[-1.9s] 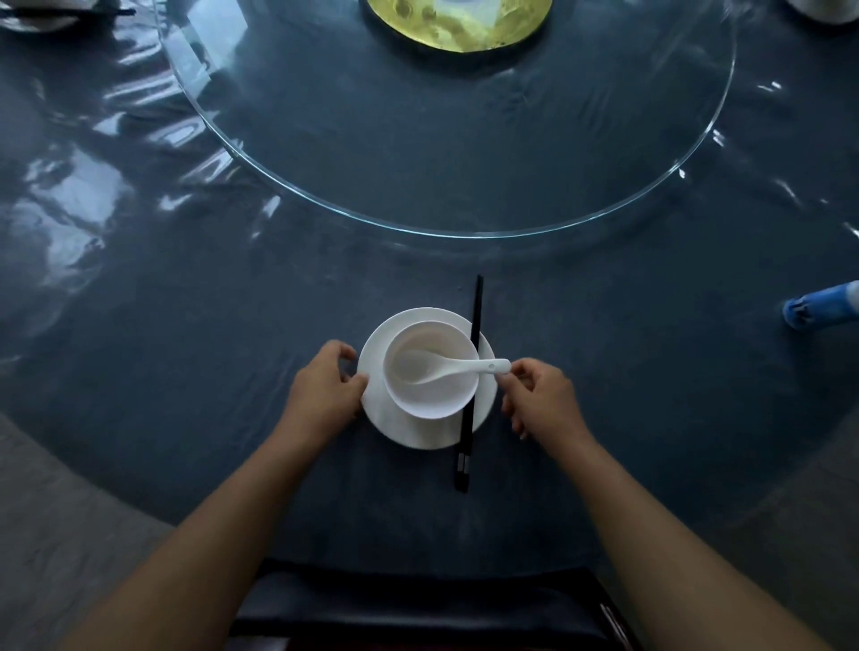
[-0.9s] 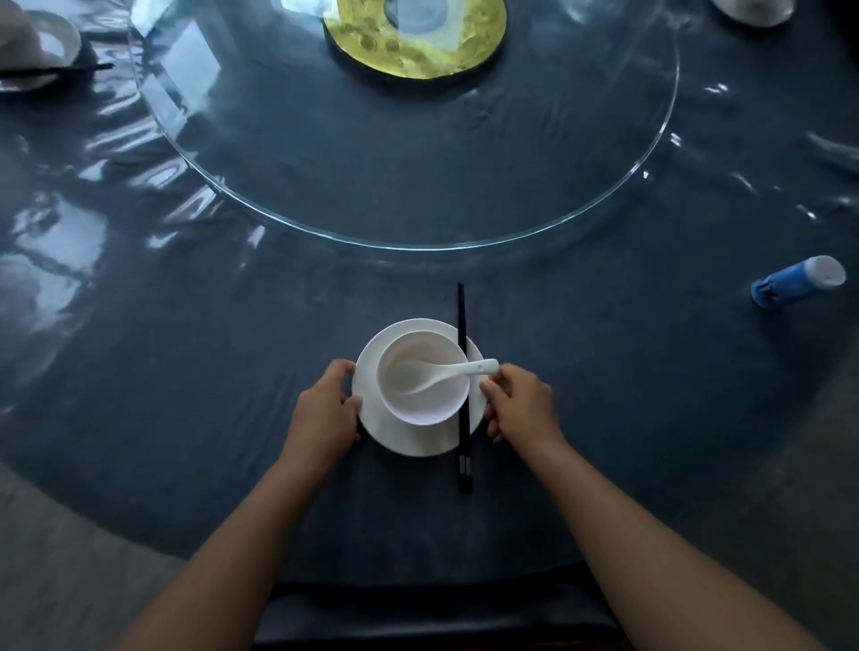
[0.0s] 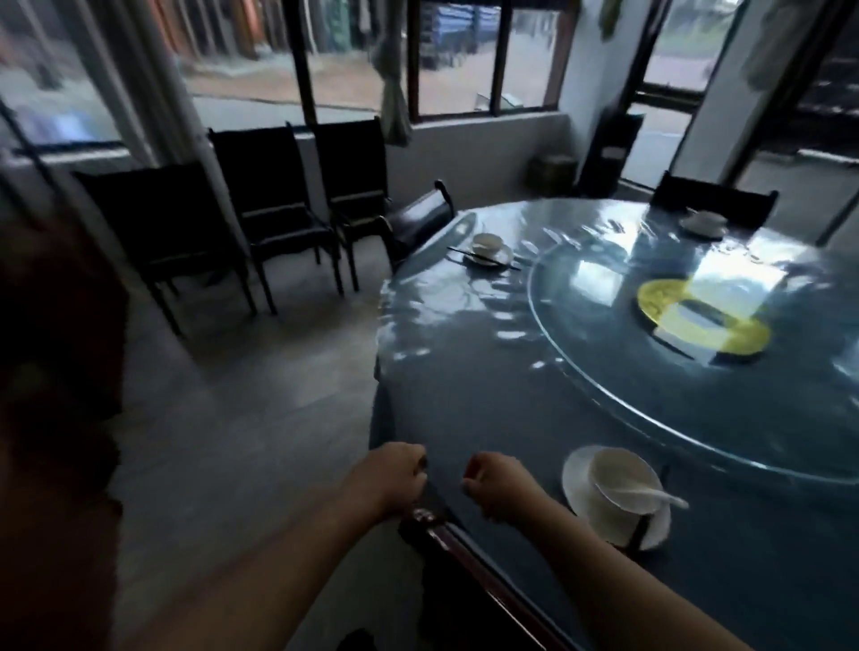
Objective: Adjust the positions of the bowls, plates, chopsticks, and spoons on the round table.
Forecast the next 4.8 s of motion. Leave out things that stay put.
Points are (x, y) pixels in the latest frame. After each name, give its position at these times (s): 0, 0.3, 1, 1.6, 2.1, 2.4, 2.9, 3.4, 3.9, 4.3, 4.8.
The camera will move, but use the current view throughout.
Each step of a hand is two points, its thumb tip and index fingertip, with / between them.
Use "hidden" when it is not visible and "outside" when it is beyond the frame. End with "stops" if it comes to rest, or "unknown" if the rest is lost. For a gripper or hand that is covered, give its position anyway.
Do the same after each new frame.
white bowl: (487, 244) (487, 244) (487, 244) (487, 244) (487, 244) (487, 244) (494, 250) (492, 260) (495, 263) (496, 270) (496, 270)
left hand: (421, 470)/(417, 469) (279, 393)/(284, 386) (245, 250)/(246, 248) (337, 179)/(342, 180) (429, 173)/(434, 177) (461, 196)/(469, 201) (487, 234)/(510, 232) (492, 243)/(510, 246) (495, 244)/(513, 242) (461, 242)/(462, 242) (456, 240)/(461, 241)
right hand: (468, 483)/(470, 488) (337, 385)/(349, 384) (289, 247)/(302, 247) (363, 188)/(373, 191) (440, 198)/(447, 204) (459, 216)/(461, 220) (479, 241)/(489, 250) (488, 254)/(500, 243) (495, 247)/(502, 252) (505, 273)/(502, 272) (513, 275)/(506, 272)

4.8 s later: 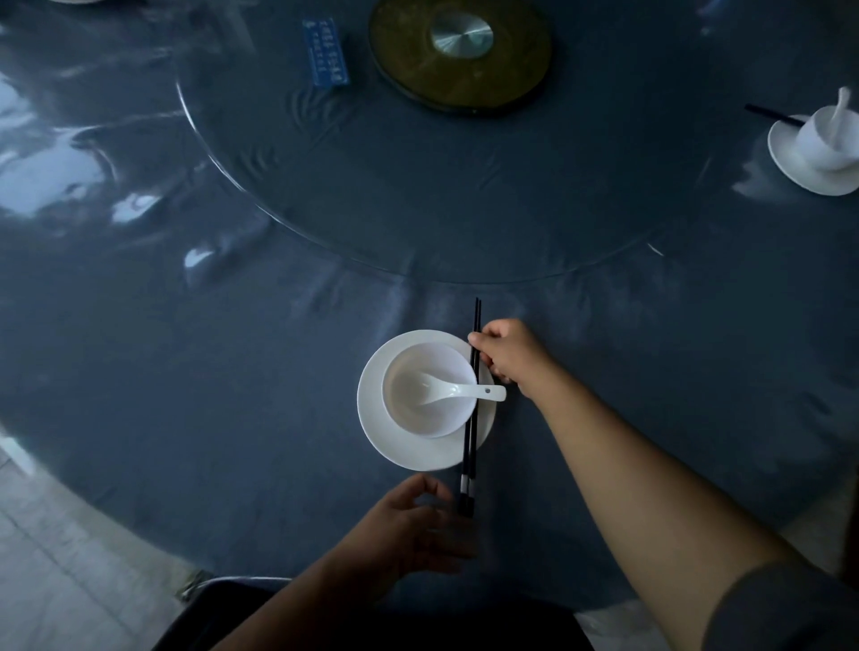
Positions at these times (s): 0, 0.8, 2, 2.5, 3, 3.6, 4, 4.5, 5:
black chopsticks: (472, 407) (470, 403) (489, 394) stops
left hand: (447, 523)/(451, 503) (435, 520)/(441, 503) (360, 401)/(369, 383) (129, 508)/(125, 472) outside outside outside outside outside
right hand: (471, 335)/(480, 350) (474, 321)/(474, 342) (516, 402)/(514, 420) (327, 418)/(351, 432) outside outside outside outside outside

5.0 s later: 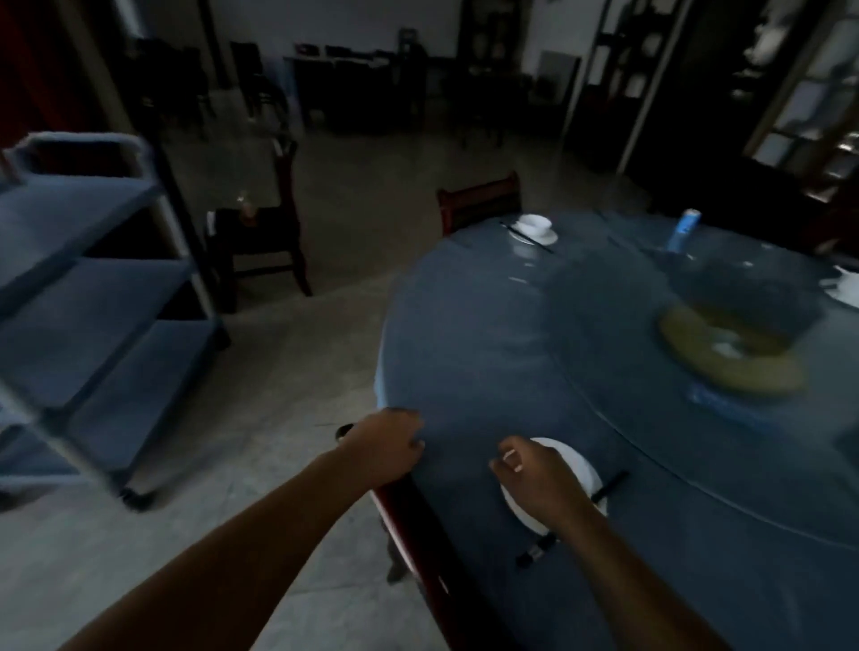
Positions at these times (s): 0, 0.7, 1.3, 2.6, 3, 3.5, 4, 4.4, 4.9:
left hand: (418, 439)/(412, 433) (536, 450)/(543, 432) (525, 455)/(551, 441) (522, 504)/(513, 549) (521, 505)/(515, 552) (518, 511)/(511, 547) (505, 451)/(507, 442) (507, 456)/(519, 444) (495, 433)/(488, 439)
right hand: (489, 461)/(497, 453) (596, 503)/(609, 505) (585, 507)/(575, 480) (612, 482)/(605, 501) (608, 486)/(602, 497) (610, 483)/(602, 495) (593, 519)/(591, 537) (590, 523)/(589, 540) (631, 508)/(625, 519)

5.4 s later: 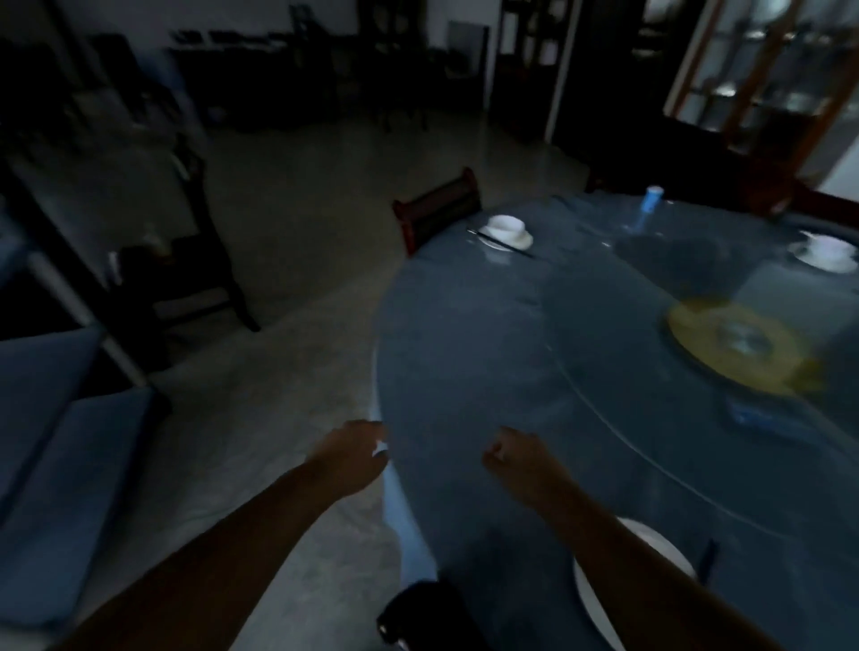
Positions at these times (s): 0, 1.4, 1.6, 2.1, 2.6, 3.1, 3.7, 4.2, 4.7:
left hand: (385, 448)/(384, 440) (318, 202)/(324, 198) (356, 189)/(361, 189) (441, 175)/(447, 178) (487, 198)/(497, 201) (511, 217)/(528, 220) (516, 225)/(527, 225) (487, 223)/(481, 227) (489, 225)/(483, 234)
right hand: (485, 454)/(495, 460) (349, 208)/(360, 210) (377, 195)/(389, 200) (443, 189)/(451, 195) (480, 215)/(476, 217) (504, 231)/(511, 238) (505, 242)/(511, 238) (511, 264)/(506, 263) (533, 261)/(520, 258)

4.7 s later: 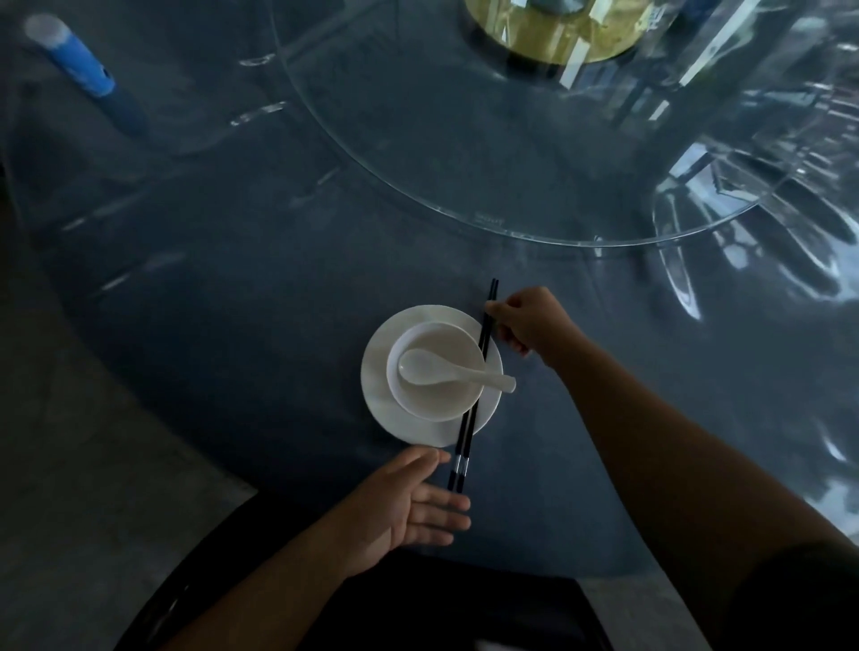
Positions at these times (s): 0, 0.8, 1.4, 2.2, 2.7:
left hand: (436, 452)/(454, 459) (446, 453)/(454, 460) (380, 424)/(388, 443) (381, 359)/(379, 354) (409, 349)/(411, 320)
right hand: (487, 304)/(500, 333) (480, 303)/(486, 320) (500, 316)/(504, 334) (521, 407)/(513, 403) (525, 366)/(513, 376)

